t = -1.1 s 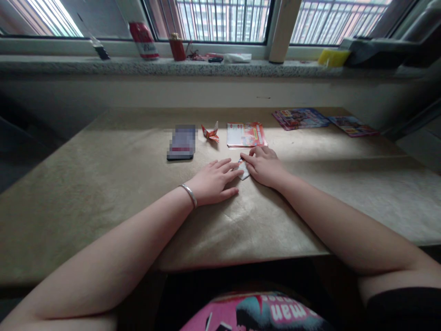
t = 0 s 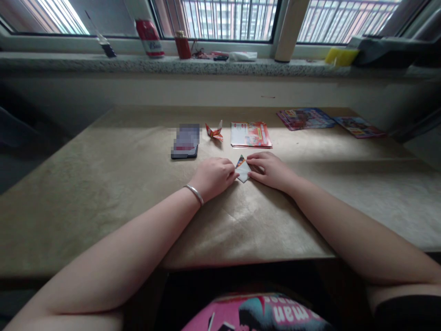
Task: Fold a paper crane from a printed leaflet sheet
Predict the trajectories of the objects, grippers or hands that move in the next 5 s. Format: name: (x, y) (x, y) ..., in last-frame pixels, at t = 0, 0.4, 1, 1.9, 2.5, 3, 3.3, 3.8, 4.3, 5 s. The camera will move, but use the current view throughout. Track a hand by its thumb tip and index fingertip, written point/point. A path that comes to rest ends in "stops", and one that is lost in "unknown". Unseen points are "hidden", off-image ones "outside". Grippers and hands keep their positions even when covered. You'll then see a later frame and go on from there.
left hand: (238, 174)/(233, 176) (238, 174)/(235, 164) (236, 174)/(234, 175) (232, 180)/(241, 179) (228, 180)/(232, 181) (231, 178)/(232, 178) (235, 179)/(240, 180) (233, 177)/(238, 171) (233, 176)/(234, 175) (232, 171)/(229, 173)
right hand: (248, 173)/(244, 163) (247, 173)/(242, 162) (247, 173)/(248, 175) (252, 177)/(242, 178) (257, 175)/(250, 179) (251, 173)/(249, 175) (244, 180)/(245, 174) (250, 180)/(240, 171) (245, 179)/(248, 179) (246, 175)/(248, 175)

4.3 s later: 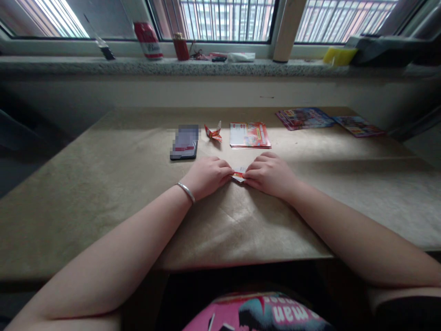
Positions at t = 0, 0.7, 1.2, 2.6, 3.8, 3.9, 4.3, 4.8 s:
left hand: (231, 176)/(232, 176) (231, 172)/(228, 174) (226, 163)/(228, 159) (234, 171)/(233, 163) (232, 177)/(235, 177) (232, 177)/(233, 178) (230, 177)/(230, 178) (239, 189)/(239, 174)
right hand: (244, 180)/(247, 180) (245, 176)/(246, 175) (247, 169)/(250, 169) (244, 171)/(245, 164) (251, 173)/(242, 176) (253, 172)/(244, 176) (256, 172)/(247, 176) (252, 175)/(245, 175)

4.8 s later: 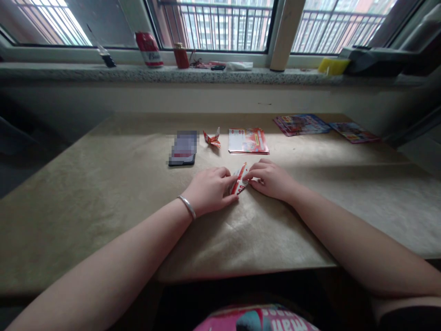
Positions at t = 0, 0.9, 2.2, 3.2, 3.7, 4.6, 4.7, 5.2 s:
left hand: (238, 196)/(238, 180) (234, 186)/(237, 185) (236, 183)/(240, 182) (238, 181)/(235, 183) (237, 180)/(234, 182) (238, 176)/(231, 179) (238, 176)/(231, 179) (235, 180)/(237, 181)
right hand: (250, 182)/(244, 182) (250, 180)/(248, 182) (247, 182)/(244, 182) (243, 181)/(243, 183) (245, 180)/(246, 181) (244, 175)/(249, 179) stops

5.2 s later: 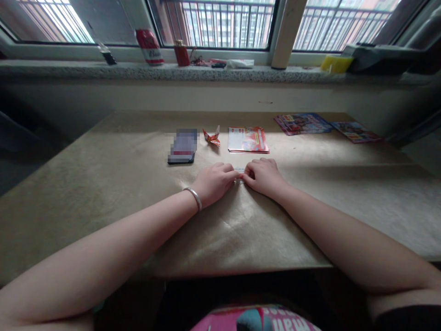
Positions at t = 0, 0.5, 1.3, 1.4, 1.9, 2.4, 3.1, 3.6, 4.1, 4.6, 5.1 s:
left hand: (234, 179)/(236, 179) (234, 182)/(239, 180) (231, 184)/(229, 184) (231, 184)/(228, 184) (229, 184)/(225, 185) (233, 184)/(240, 179) (238, 200)/(239, 175) (232, 183)/(239, 180) (234, 185)/(232, 186) (234, 184)/(230, 186) (233, 182)/(229, 184)
right hand: (243, 175)/(248, 178) (246, 178)/(243, 180) (252, 180)/(247, 182) (254, 180)/(248, 182) (254, 178)/(251, 181) (250, 176)/(246, 178) (245, 182)/(242, 182) (245, 183)/(244, 181) (239, 185)/(240, 184) (241, 183)/(241, 185) (240, 181)/(242, 184)

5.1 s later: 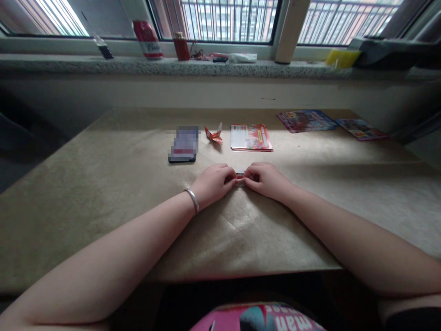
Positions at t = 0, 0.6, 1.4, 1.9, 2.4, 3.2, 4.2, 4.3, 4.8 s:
left hand: (237, 181)/(233, 183) (237, 178)/(231, 180) (238, 182)/(233, 184) (238, 179)/(231, 183) (238, 178)/(230, 183) (235, 178)/(240, 179) (227, 182)/(229, 184) (226, 181)/(228, 184) (227, 178)/(226, 181)
right hand: (245, 180)/(247, 183) (244, 179)/(249, 182) (243, 182)/(244, 184) (244, 178)/(249, 181) (244, 178)/(250, 182) (246, 175)/(248, 174) (256, 177)/(251, 180) (257, 177)/(252, 181) (260, 174)/(255, 177)

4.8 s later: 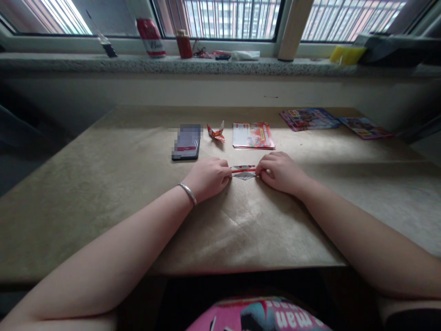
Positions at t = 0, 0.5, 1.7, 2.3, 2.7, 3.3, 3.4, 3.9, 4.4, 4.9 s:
left hand: (229, 175)/(228, 179) (240, 174)/(237, 161) (234, 173)/(243, 173) (242, 181)/(242, 181) (238, 182)/(237, 185) (242, 179)/(238, 179) stops
right hand: (262, 172)/(257, 174) (250, 177)/(248, 168) (251, 175)/(248, 175) (250, 181)/(249, 183) (247, 182)/(249, 182) (249, 178)/(250, 181) (248, 177)/(251, 181) stops

